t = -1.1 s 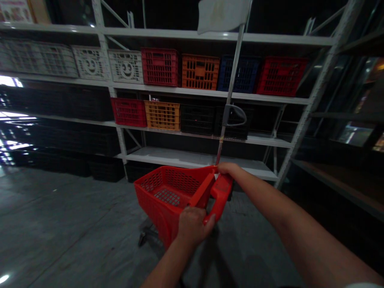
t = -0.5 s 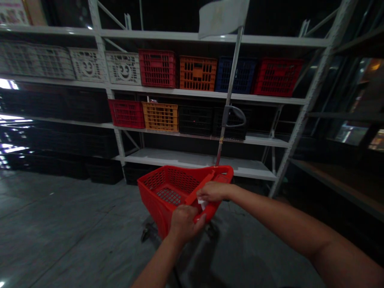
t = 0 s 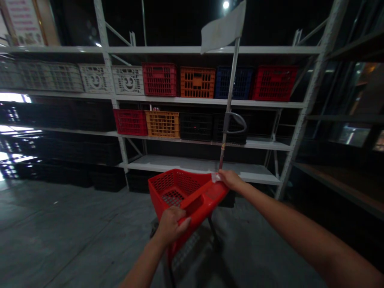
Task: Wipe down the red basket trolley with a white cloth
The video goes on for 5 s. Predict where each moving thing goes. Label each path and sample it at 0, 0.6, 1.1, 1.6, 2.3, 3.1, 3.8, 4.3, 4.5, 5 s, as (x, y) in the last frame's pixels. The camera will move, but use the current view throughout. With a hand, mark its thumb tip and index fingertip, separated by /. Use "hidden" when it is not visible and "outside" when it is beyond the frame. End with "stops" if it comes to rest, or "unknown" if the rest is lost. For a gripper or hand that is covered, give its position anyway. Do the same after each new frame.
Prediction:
white cloth: (216, 177) (207, 184) (211, 186) (233, 187) (207, 199) (208, 191) (217, 192) (212, 199) (223, 202) (222, 192)
left hand: (189, 217)/(184, 225) (192, 196)/(180, 196) (191, 193)/(180, 198) (187, 194)/(177, 198) (186, 193)/(177, 198) (178, 195)/(171, 198) (174, 195)/(168, 198) (169, 193)/(165, 197) (167, 191)/(165, 193) (216, 197)/(209, 199)
right hand: (218, 177)/(217, 179) (209, 183)/(208, 188) (210, 200)/(204, 192) (232, 197)/(230, 188) (208, 215)/(203, 204) (203, 192)/(206, 192) (217, 190)/(218, 193) (215, 207)/(207, 205) (228, 213)/(222, 209) (224, 200)/(221, 191)

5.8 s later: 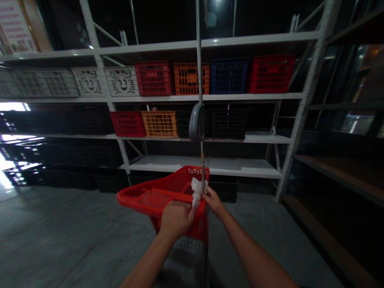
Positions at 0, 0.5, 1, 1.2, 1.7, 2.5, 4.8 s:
red basket trolley with flag pole: (177, 197) (174, 197) (173, 198) (174, 198) (184, 199) (202, 199) (202, 213)
white cloth: (197, 190) (204, 187) (199, 167) (195, 150) (199, 152) (199, 206) (179, 194)
left hand: (196, 205)/(190, 213) (194, 207)/(188, 214) (190, 211)/(184, 217) (186, 214)/(180, 220) (185, 212)/(180, 218) (191, 201)/(183, 206) (172, 213)/(161, 222)
right hand: (201, 192)/(197, 185) (219, 180)/(209, 186) (191, 166)/(195, 170) (187, 150)/(188, 154) (190, 155)/(192, 159) (195, 207)/(193, 203) (179, 197)/(177, 197)

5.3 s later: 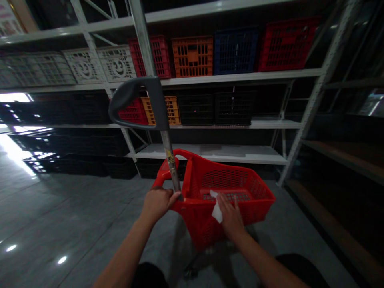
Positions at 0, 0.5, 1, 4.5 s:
red basket trolley with flag pole: (213, 200) (217, 198) (212, 194) (217, 192)
white cloth: (217, 207) (190, 202) (257, 193) (233, 255)
left hand: (179, 192)/(170, 197) (178, 187)/(170, 190) (176, 183)/(170, 185) (227, 249)/(225, 257)
right hand: (226, 213)/(216, 196) (195, 210)/(189, 191) (265, 205)/(260, 190) (221, 155)/(223, 157)

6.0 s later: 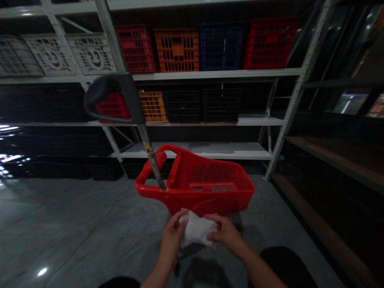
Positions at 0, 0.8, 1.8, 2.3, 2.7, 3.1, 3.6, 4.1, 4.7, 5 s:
red basket trolley with flag pole: (198, 188) (198, 188) (194, 191) (197, 192) (197, 195) (194, 188) (194, 185) (191, 182) (188, 180) (186, 179)
white cloth: (198, 230) (185, 242) (210, 191) (179, 186) (187, 186) (196, 188) (191, 185) (226, 187) (225, 190) (232, 193)
left hand: (190, 217)/(187, 210) (189, 233)/(191, 233) (162, 178)/(159, 182) (161, 179)/(159, 182) (164, 181)/(159, 184) (162, 179)/(156, 183) (162, 177)/(156, 182) (160, 174)/(153, 179) (215, 188)/(213, 188) (212, 188)/(209, 190)
right hand: (208, 232)/(205, 215) (190, 277)/(181, 243) (213, 198)/(205, 188) (182, 193)/(175, 184) unknown

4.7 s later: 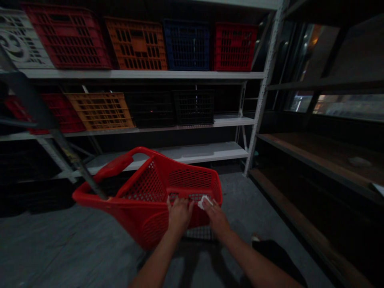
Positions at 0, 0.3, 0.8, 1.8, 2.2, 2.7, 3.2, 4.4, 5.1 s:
red basket trolley with flag pole: (159, 200) (157, 198) (154, 197) (167, 200) (171, 197) (172, 196) (173, 197) (166, 203) (161, 205)
white cloth: (205, 202) (213, 202) (210, 195) (214, 207) (194, 232) (220, 194) (207, 206) (186, 230) (170, 232)
left hand: (193, 202)/(192, 202) (190, 203)/(187, 205) (173, 208)/(172, 211) (168, 216)/(168, 220) (163, 210)/(164, 214) (180, 213)/(179, 213) (194, 231)/(187, 238) (164, 250)/(156, 255) (163, 241)/(162, 239)
right hand: (211, 211)/(202, 201) (218, 213)/(211, 202) (214, 205)/(206, 196) (223, 217)/(213, 209) (202, 248)/(193, 234) (223, 205)/(219, 194) (215, 209)/(206, 204) (196, 243)/(185, 238) (176, 245)/(167, 235)

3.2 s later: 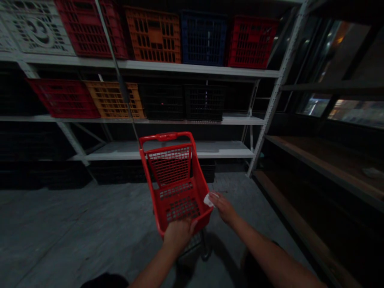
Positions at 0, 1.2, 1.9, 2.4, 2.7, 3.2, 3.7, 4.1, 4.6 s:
red basket trolley with flag pole: (177, 187) (170, 191) (166, 192) (166, 190) (167, 193) (171, 193) (175, 193) (177, 189) (171, 196)
white cloth: (209, 199) (188, 218) (173, 218) (173, 214) (173, 212) (167, 219) (204, 174) (161, 213) (214, 166)
left hand: (195, 220)/(188, 226) (166, 234)/(159, 238) (166, 226)/(165, 224) (176, 227)/(173, 228) (172, 233)/(166, 235) (163, 237)/(158, 240) (158, 230)/(151, 233) (159, 223)/(155, 224) (144, 226)/(134, 229)
right hand: (217, 203)/(208, 197) (197, 231)/(187, 225) (178, 230)/(171, 221) (181, 219)/(171, 213) (184, 213)/(176, 212) (175, 227)/(166, 221) (210, 182)/(202, 175) (164, 224)/(158, 217) (223, 173)/(215, 168)

